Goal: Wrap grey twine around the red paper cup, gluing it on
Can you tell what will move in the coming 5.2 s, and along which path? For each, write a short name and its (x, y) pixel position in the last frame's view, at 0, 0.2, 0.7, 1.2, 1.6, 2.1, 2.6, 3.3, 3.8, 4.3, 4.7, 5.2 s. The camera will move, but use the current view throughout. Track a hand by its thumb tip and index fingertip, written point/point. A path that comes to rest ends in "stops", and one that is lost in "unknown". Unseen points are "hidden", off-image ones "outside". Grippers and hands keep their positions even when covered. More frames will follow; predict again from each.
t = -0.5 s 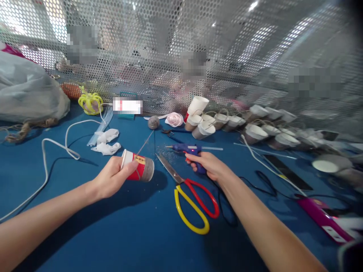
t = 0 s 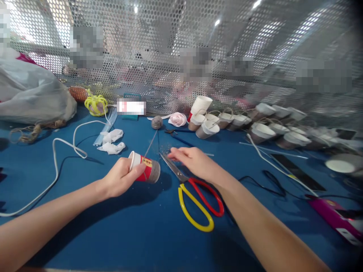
red paper cup: (145, 168) (148, 174) (145, 176) (149, 178) (149, 178) (149, 179) (148, 179) (147, 172) (149, 170) (144, 177) (144, 176) (153, 198)
left hand: (144, 163)/(140, 178) (147, 171)/(136, 184) (146, 163)/(146, 172) (150, 170)/(144, 183) (149, 173)/(138, 186) (147, 177)/(138, 190) (146, 179)/(137, 191) (145, 176)/(141, 187) (154, 173)/(154, 173) (150, 176)/(148, 176) (150, 178)/(147, 181) (159, 192)/(151, 206)
right hand: (170, 150)/(168, 160) (144, 153)/(140, 160) (160, 144)/(163, 152) (156, 148)/(158, 156) (153, 152)/(156, 160) (150, 158)/(154, 164) (148, 159)/(154, 166) (157, 148)/(156, 161) (157, 179)/(159, 163) (186, 156)/(176, 165) (167, 169)/(161, 167) (168, 172)/(149, 166)

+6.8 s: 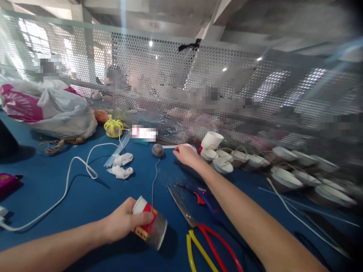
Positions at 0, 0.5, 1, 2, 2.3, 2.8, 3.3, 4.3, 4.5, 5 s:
red paper cup: (150, 224) (145, 203) (148, 202) (148, 207) stops
blue hot glue gun: (200, 194) (199, 192) (198, 197) (191, 222) (189, 224) (188, 228) (188, 228) (186, 236) (187, 233) (186, 238)
left hand: (156, 214)/(152, 226) (151, 198)/(145, 208) (149, 197)/(148, 206) (152, 199)/(151, 207) stops
right hand: (173, 152)/(174, 149) (200, 198)/(204, 196) (199, 199)/(201, 202) (185, 233)/(195, 249) (184, 234)/(183, 237) (185, 232)/(184, 240) (186, 234)/(185, 240) (184, 242)/(185, 245) (185, 240)/(185, 242) (184, 243)/(185, 246)

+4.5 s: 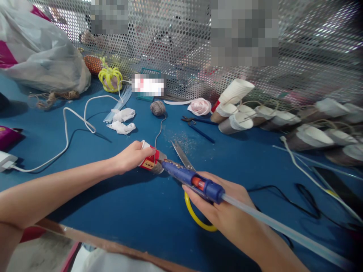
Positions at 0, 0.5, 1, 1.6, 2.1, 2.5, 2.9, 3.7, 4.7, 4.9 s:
blue hot glue gun: (195, 182) (193, 186) (197, 180) (199, 173) (200, 177) (198, 178) (201, 175) (200, 179) (199, 180) (200, 174)
left hand: (155, 152)/(156, 159) (155, 152)/(156, 160) (155, 155)/(156, 164) (154, 157)/(154, 167) (155, 158)/(155, 167) (154, 158)/(154, 167) (155, 159)/(154, 168) (156, 159)/(155, 168) (155, 157)/(156, 166) (154, 161)/(152, 171)
right hand: (188, 186)/(188, 188) (188, 188)/(188, 190) (190, 184)/(193, 189) (198, 177)/(190, 180) (196, 179)/(189, 183) (194, 180)/(189, 184) (197, 179)/(189, 182) (195, 182)/(194, 186) (193, 182)/(191, 188) (194, 180)/(190, 183)

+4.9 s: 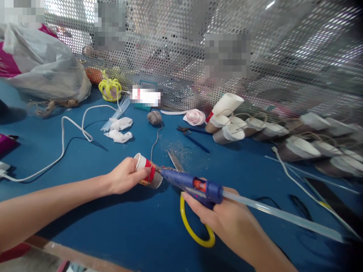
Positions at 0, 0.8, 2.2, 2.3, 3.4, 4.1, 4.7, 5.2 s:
red paper cup: (148, 172) (148, 173) (148, 169) (148, 169) (148, 170) (153, 183) (150, 183) (152, 185)
blue hot glue gun: (193, 184) (192, 180) (191, 191) (190, 192) (214, 159) (217, 166) stops
right hand: (188, 191)/(184, 194) (185, 186)/(189, 195) (187, 198)/(183, 202) (185, 199)/(183, 202) (215, 159)/(212, 157) (154, 163)/(150, 163) (167, 154)/(169, 160) (162, 156)/(165, 163)

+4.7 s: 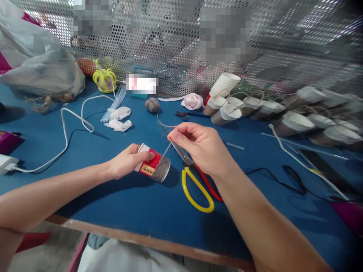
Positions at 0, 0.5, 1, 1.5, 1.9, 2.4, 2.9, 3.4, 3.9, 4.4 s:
red paper cup: (153, 163) (155, 164) (155, 164) (155, 158) (147, 147) (146, 145) (147, 146) (146, 145) (146, 146) (154, 154)
left hand: (156, 156)/(152, 164) (156, 162)/(149, 171) (155, 164)/(146, 176) (156, 155)/(153, 165) (146, 136)/(150, 142) (148, 136)/(154, 141) (149, 137)/(157, 139) (146, 135)/(152, 140) (146, 137)/(152, 141) (155, 159)/(159, 164)
right hand: (167, 132)/(170, 139) (163, 138)/(166, 144) (159, 143)/(163, 150) (157, 140)/(161, 148) (168, 128)/(167, 134) (156, 147)/(161, 138) (157, 148)/(162, 139) (156, 146)/(161, 137) (156, 149)/(159, 138) (167, 153)/(161, 146)

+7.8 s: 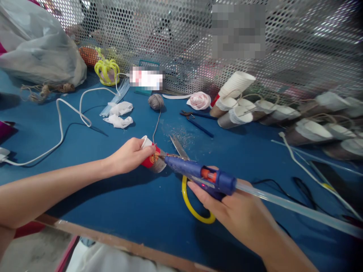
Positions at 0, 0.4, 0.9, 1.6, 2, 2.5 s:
right hand: (195, 181)/(199, 195) (195, 181)/(199, 193) (195, 182)/(198, 193) (194, 189)/(193, 188) stops

